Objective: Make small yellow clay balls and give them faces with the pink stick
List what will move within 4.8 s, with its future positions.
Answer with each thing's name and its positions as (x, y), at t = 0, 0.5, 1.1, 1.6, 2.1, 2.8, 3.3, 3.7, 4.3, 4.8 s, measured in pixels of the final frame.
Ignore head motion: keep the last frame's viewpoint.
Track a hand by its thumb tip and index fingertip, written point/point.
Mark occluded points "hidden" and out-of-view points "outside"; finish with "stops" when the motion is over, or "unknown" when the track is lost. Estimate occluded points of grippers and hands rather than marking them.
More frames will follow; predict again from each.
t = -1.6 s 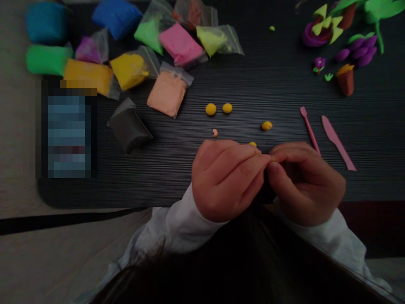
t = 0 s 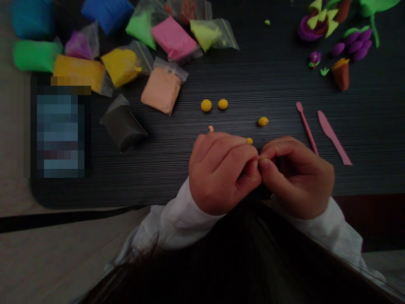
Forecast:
left hand: (253, 160)/(261, 163) (247, 157)/(258, 155) (237, 160)/(255, 164) (242, 158)/(250, 159) (238, 152)/(249, 158) (238, 141)/(248, 147) (240, 140)/(251, 154) (237, 139)/(249, 153) (226, 133)/(231, 139) (232, 135)/(238, 139)
right hand: (260, 164)/(262, 166) (265, 161)/(266, 162) (287, 154)/(288, 153) (270, 145)/(268, 144) (271, 145)/(268, 142) (273, 147)/(272, 141) (276, 147)/(275, 141) (277, 147)/(274, 140) (255, 155)/(254, 137) (254, 152)/(253, 141)

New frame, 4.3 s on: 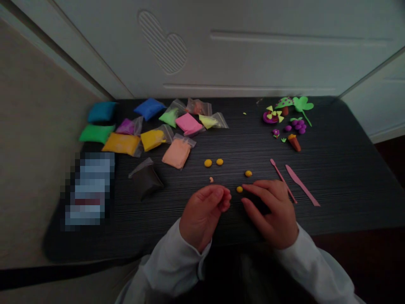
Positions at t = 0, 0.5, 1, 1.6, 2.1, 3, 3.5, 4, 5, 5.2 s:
left hand: (224, 188)/(227, 192) (228, 189)/(232, 191) (230, 191)/(234, 194) (226, 191)/(231, 192) (227, 191)/(231, 194) (231, 197)/(229, 198) (228, 193)/(229, 197) (231, 198)/(235, 200) (237, 206)/(248, 201) (240, 209)/(248, 198)
right hand: (246, 201)/(244, 187) (244, 201)/(242, 194) (255, 196)/(257, 192) (258, 191)/(254, 186) (261, 190)/(258, 186) (261, 191)/(260, 189) (267, 192)/(260, 187) (257, 206)/(254, 201) (250, 204)/(246, 200) (252, 205)/(248, 202)

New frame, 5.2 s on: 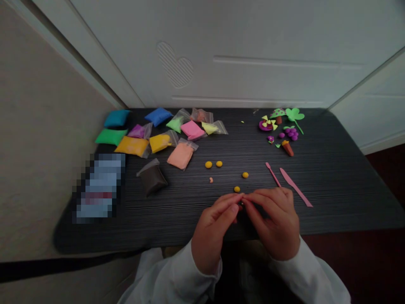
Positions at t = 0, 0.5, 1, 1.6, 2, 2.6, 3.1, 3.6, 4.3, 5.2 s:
small yellow clay ball: (237, 189) (237, 189) (237, 189) (250, 208) (256, 218) (259, 234) (267, 261) (266, 259) (260, 251) (255, 234)
left hand: (236, 205)/(244, 195) (240, 211)/(248, 200) (239, 197)/(239, 184) (254, 217)/(248, 206) (251, 222)/(254, 214) (257, 243)/(256, 228) (269, 271)/(267, 258) (267, 269)/(268, 256) (262, 265)/(262, 251) (259, 248)/(254, 234)
right hand: (247, 202)/(244, 198) (250, 206)/(248, 203) (255, 200)/(255, 198) (264, 221)/(263, 218) (268, 232)/(266, 229) (274, 253)/(275, 251) (279, 269)/(281, 272) (280, 270)/(278, 266) (273, 261)/(269, 256) (269, 250)/(264, 241)

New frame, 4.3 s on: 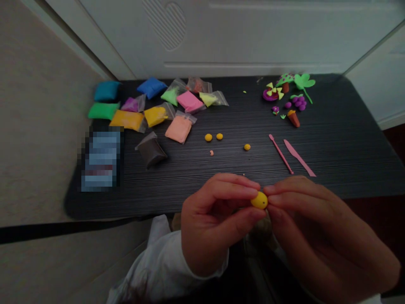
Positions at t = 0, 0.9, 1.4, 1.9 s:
small yellow clay ball: (259, 200) (253, 186) (251, 184) (233, 166)
left hand: (260, 216)/(261, 198) (257, 201)/(253, 185) (254, 195)/(249, 179) (232, 172)/(228, 162)
right hand: (272, 213)/(268, 205) (268, 205)/(263, 193) (269, 200)/(267, 185) (286, 161)/(288, 156)

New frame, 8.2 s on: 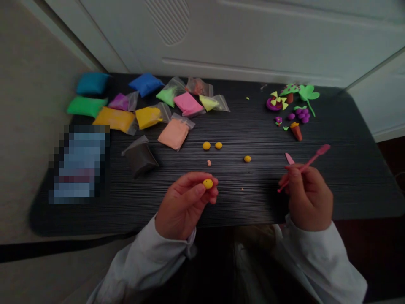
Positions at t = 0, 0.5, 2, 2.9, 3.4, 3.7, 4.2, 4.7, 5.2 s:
small yellow clay ball: (208, 184) (216, 184) (216, 183) (216, 183) stops
pink sculpting stick: (304, 167) (272, 168) (266, 165) stops
left hand: (207, 187)/(209, 178) (217, 189)/(216, 177) (218, 187)/(219, 177) (218, 187)/(219, 177) (218, 186)/(220, 177) (218, 187)/(220, 178) (219, 187)/(221, 178) (221, 189)/(220, 179) (221, 190)/(219, 180)
right hand: (291, 173)/(284, 169) (269, 172)/(271, 162) (249, 205)/(241, 192) (252, 212)/(243, 199) (246, 210)/(239, 195) (243, 212)/(238, 192) (242, 215)/(238, 195) (241, 214)/(237, 193) (246, 219)/(241, 200)

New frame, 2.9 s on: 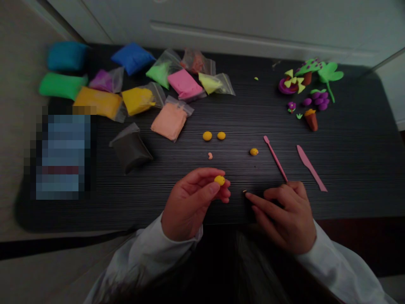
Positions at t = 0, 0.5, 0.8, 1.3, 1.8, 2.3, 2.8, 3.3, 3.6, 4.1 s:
small yellow clay ball: (220, 181) (220, 181) (220, 181) (220, 183) (221, 182) (221, 184) (226, 186) (237, 181) (244, 176) (239, 174)
left hand: (221, 185)/(223, 174) (221, 184)/(223, 174) (222, 185)/(224, 175) (223, 185)/(225, 176) (224, 188)/(224, 177) (224, 189)/(223, 177) (229, 194)/(227, 180) (236, 189)/(240, 177) (241, 181)/(245, 175) (238, 179)/(238, 174)
right hand: (257, 209)/(248, 195) (250, 207)/(243, 190) (247, 208)/(242, 188) (246, 212)/(242, 190) (245, 210)/(241, 189) (249, 216)/(245, 196) (254, 201)/(249, 188) (253, 196)/(247, 190) (258, 195)/(252, 188) (258, 193)/(253, 187)

